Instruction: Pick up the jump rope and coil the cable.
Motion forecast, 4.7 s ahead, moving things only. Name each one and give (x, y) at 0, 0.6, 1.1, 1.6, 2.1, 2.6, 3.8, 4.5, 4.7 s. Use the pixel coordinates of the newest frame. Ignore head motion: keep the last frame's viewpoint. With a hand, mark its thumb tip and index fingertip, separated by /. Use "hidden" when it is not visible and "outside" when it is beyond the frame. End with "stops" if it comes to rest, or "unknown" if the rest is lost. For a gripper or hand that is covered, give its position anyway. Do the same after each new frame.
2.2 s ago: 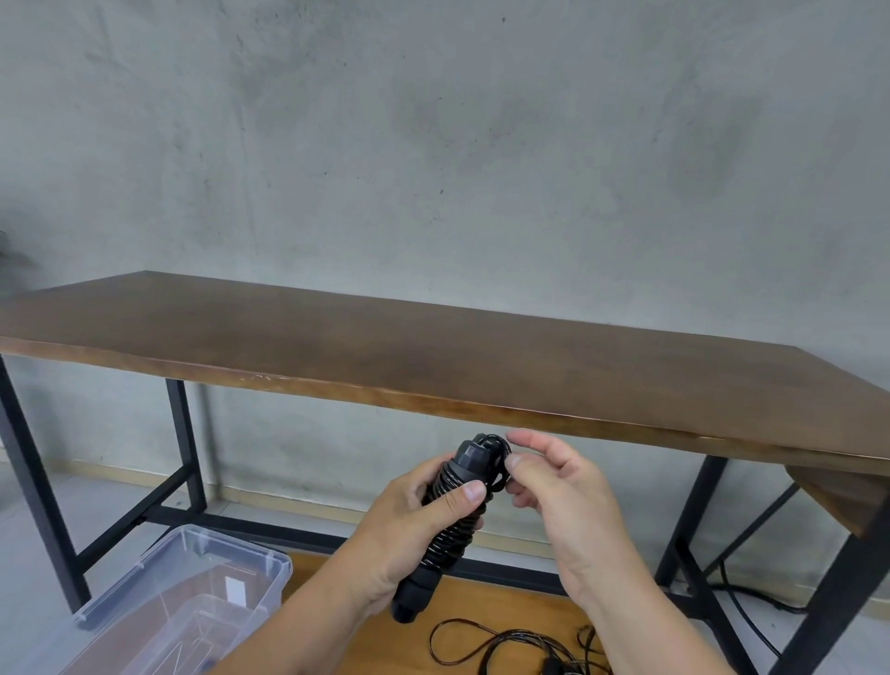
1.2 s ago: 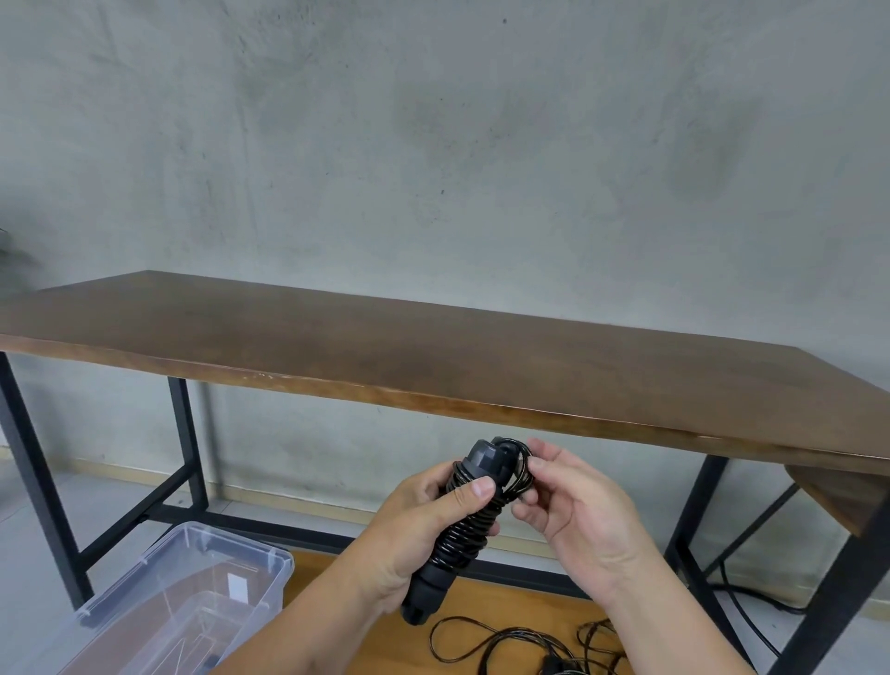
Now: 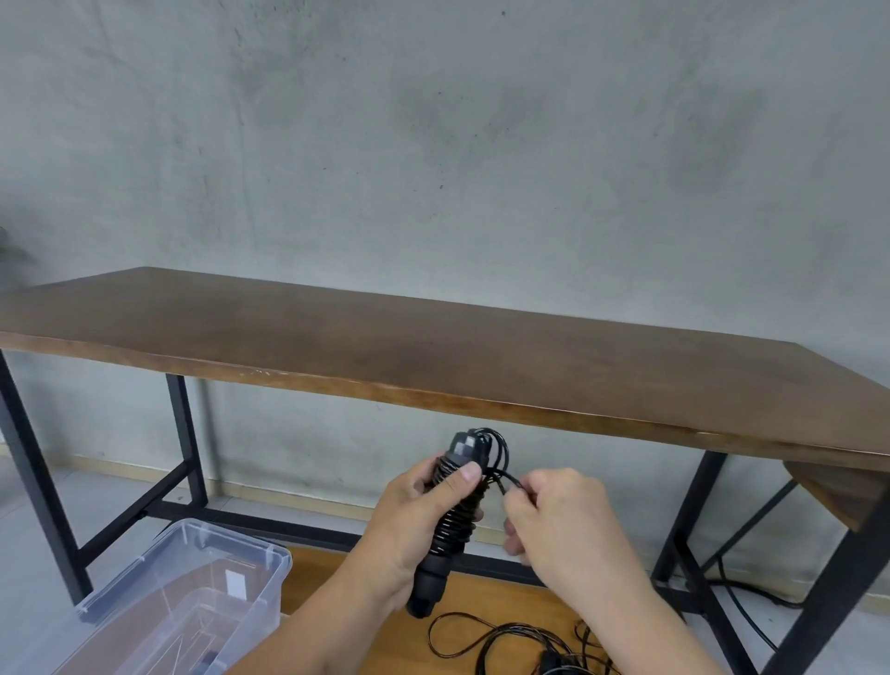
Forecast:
black jump rope with foam handles: (451, 520) (443, 506) (425, 562) (399, 601) outside outside outside stops
left hand: (490, 471)/(482, 471) (475, 461)/(471, 446) (435, 517)/(437, 485) (343, 621)/(347, 628) outside outside outside outside outside
right hand: (513, 483)/(503, 514) (482, 472)/(457, 500) (445, 506)/(442, 532) (432, 564)/(422, 567) (366, 626)/(375, 613) outside/(354, 672) (456, 609)/(450, 622) outside outside

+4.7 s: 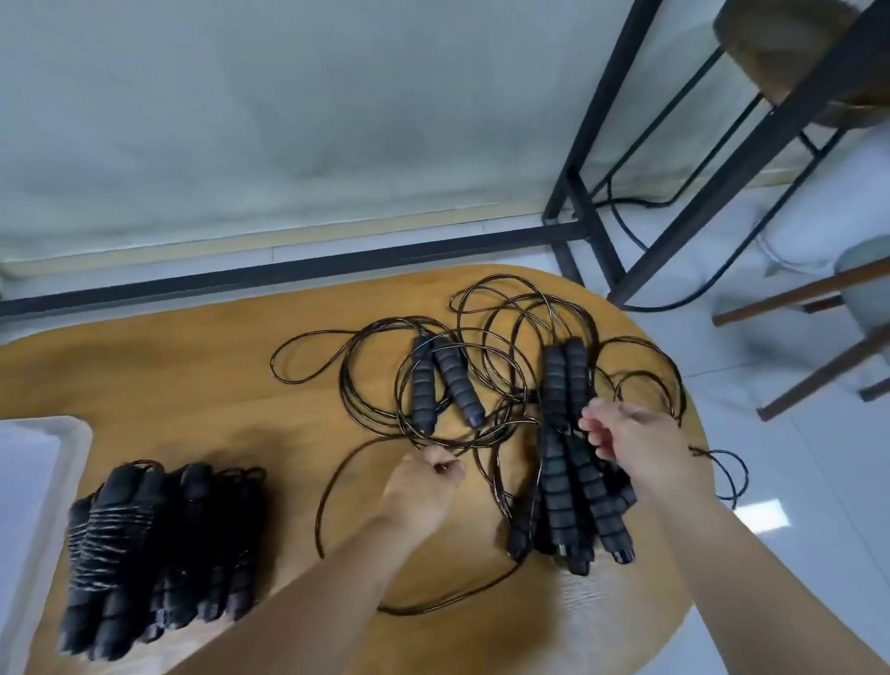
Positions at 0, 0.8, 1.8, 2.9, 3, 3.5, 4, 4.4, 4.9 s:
black jump rope with foam handles: (580, 494) (556, 479) outside hidden hidden hidden hidden hidden hidden
left hand: (460, 452)/(459, 453) (573, 499)/(543, 488) unknown
right hand: (592, 403)/(582, 418) (579, 509)/(584, 495) unknown

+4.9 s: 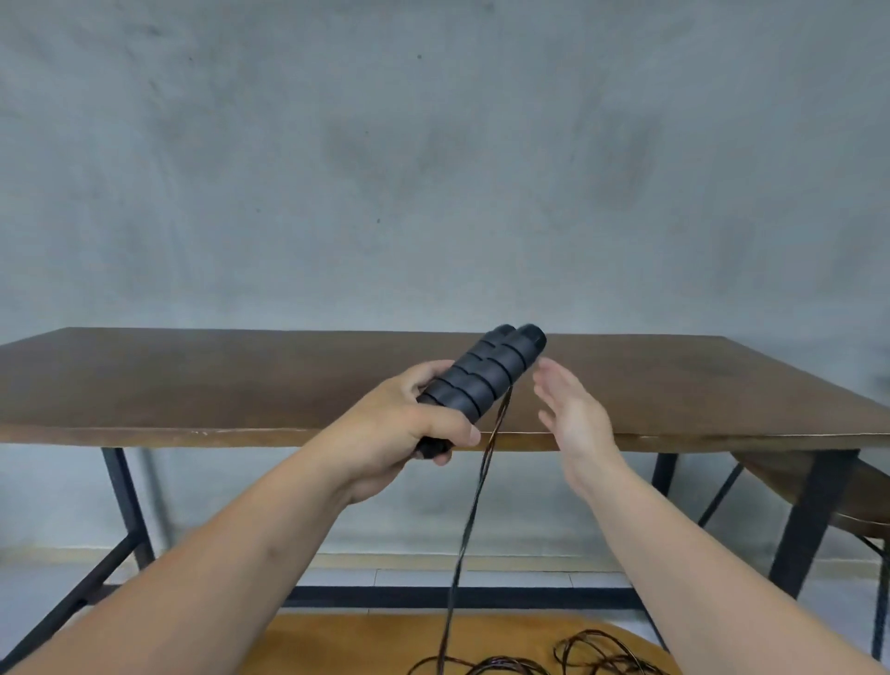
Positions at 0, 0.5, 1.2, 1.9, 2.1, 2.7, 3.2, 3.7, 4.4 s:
black jump rope with foam handles: (480, 383) (462, 410) (502, 546) (468, 526) (463, 529) (450, 544) (484, 595) (488, 548) (449, 592)
left hand: (473, 443)/(482, 379) (462, 458)/(467, 413) (451, 594)/(480, 527) (445, 599)/(441, 560) (447, 582)/(432, 545) (415, 583)/(412, 545) (431, 579)/(452, 531) (437, 602)/(452, 565) (412, 614)/(427, 552)
right hand: (546, 377)/(532, 362) (459, 451)/(441, 476) (472, 527)/(483, 514) (466, 553)/(462, 564) (461, 567)/(457, 588) (441, 611)/(446, 640) (454, 565)/(456, 561) (468, 517)/(463, 515) (444, 648)/outside

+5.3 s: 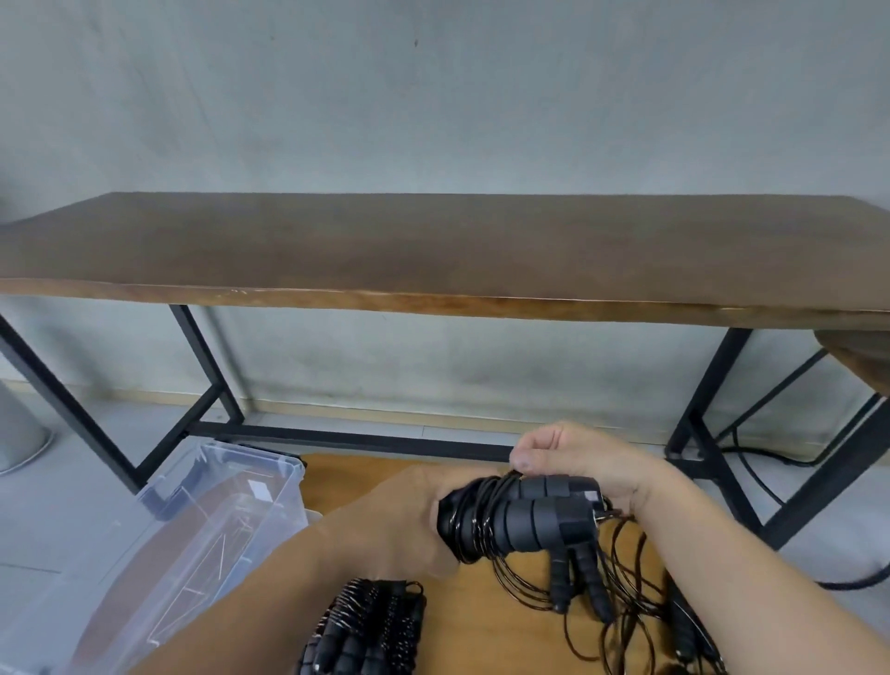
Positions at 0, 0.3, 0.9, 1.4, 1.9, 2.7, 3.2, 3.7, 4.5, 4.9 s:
black jump rope with foam handles: (512, 516) (495, 489) (517, 522) (539, 625) (545, 641) (500, 557) (465, 535) (423, 572) (423, 555) (418, 507)
left hand: (459, 552)/(489, 515) (465, 548)/(501, 489) (481, 545)/(492, 507) (489, 637)/(521, 570) (491, 673)/(545, 619) (467, 621)/(496, 566) (430, 566)/(456, 528) (390, 593)/(434, 531) (368, 617)/(423, 558) (383, 583)/(422, 512)
right hand: (506, 467)/(508, 475) (506, 473)/(499, 486) (531, 565)/(552, 603) (551, 599)/(563, 615) (539, 606)/(539, 593) (523, 559)/(512, 574) (476, 560)/(470, 595) (434, 578)/(453, 595) (425, 506)/(445, 530) (453, 515)/(434, 539)

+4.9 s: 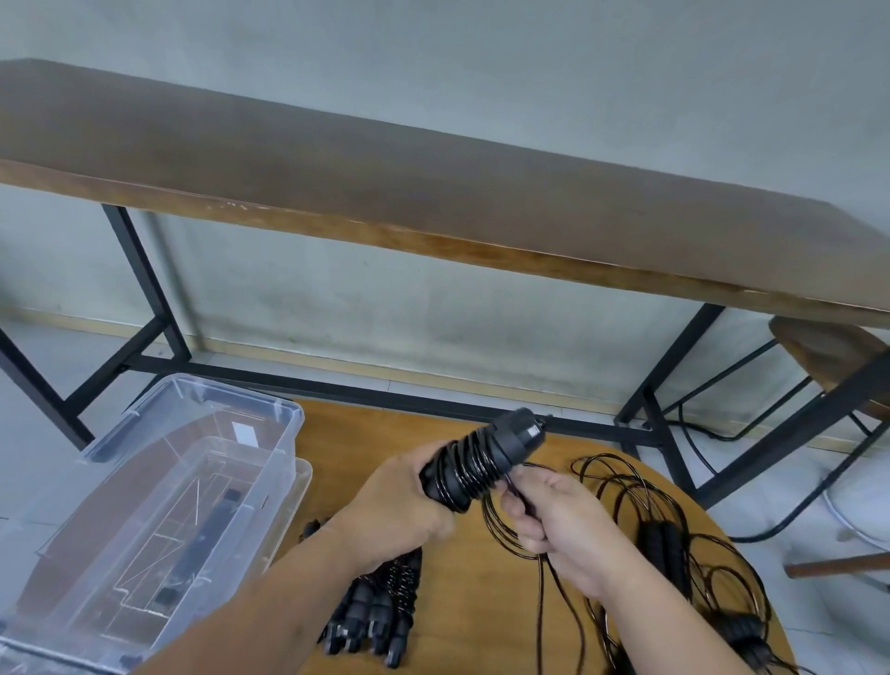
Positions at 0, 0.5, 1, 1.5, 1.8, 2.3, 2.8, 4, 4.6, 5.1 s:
black jump rope with foam handles: (476, 461) (472, 481) (480, 515) (494, 539) (491, 493) (468, 446) (474, 473) (505, 484) (489, 458) (496, 471)
left hand: (442, 536)/(484, 465) (436, 508)/(462, 455) (421, 529)/(472, 482) (425, 564)/(490, 530) (428, 548)/(497, 488) (437, 517)/(476, 455) (431, 494)/(459, 468) (448, 576)/(485, 545) (475, 546)/(495, 498) (518, 476)/(520, 427)
right hand: (509, 470)/(490, 493) (487, 521)/(505, 559) (500, 508)/(508, 519) (512, 491)/(512, 490) (514, 449)/(506, 471) (514, 477)/(487, 485) (507, 517)/(508, 546) (517, 448)/(521, 455) (509, 435)/(496, 426) (522, 435)/(499, 441)

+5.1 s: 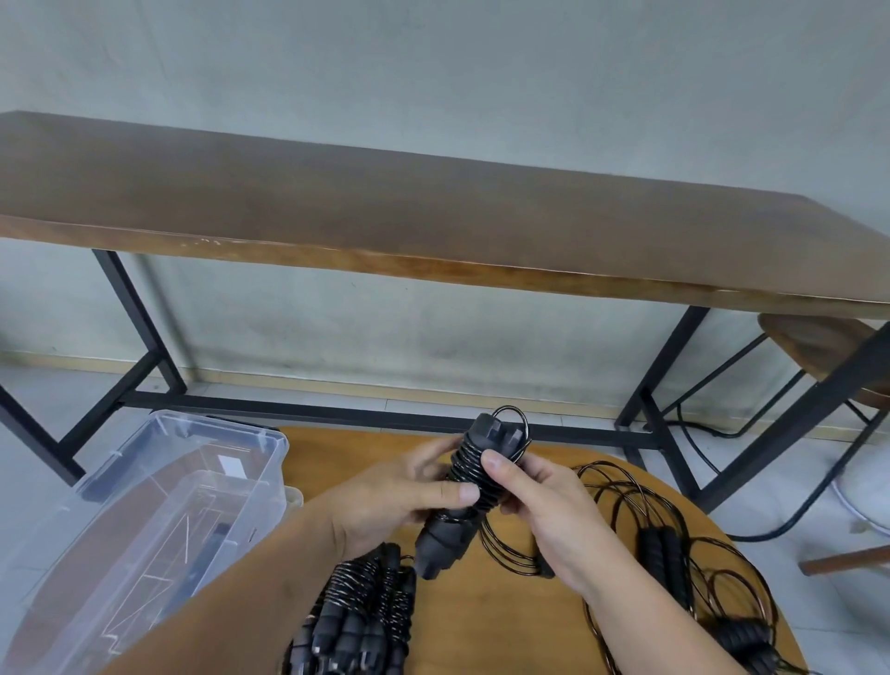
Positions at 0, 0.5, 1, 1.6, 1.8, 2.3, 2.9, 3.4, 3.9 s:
black jump rope with foam handles: (467, 493) (458, 495) (451, 481) (463, 464) (474, 455) (489, 450) (504, 437) (507, 425) (507, 428)
left hand: (487, 496)/(492, 445) (499, 475)/(499, 451) (483, 453)/(496, 443) (482, 424)/(491, 425) (507, 433)/(491, 403) (526, 448)/(504, 402) (528, 453)/(511, 407) (533, 444)/(512, 389) (530, 448)/(512, 402)
right hand: (487, 455)/(471, 461) (497, 459)/(472, 465) (517, 438)/(498, 437) (531, 434)/(515, 440) (536, 420)/(515, 434) (544, 410)/(516, 429) (545, 395)/(524, 414) (540, 380)/(539, 371) (546, 387)/(543, 379)

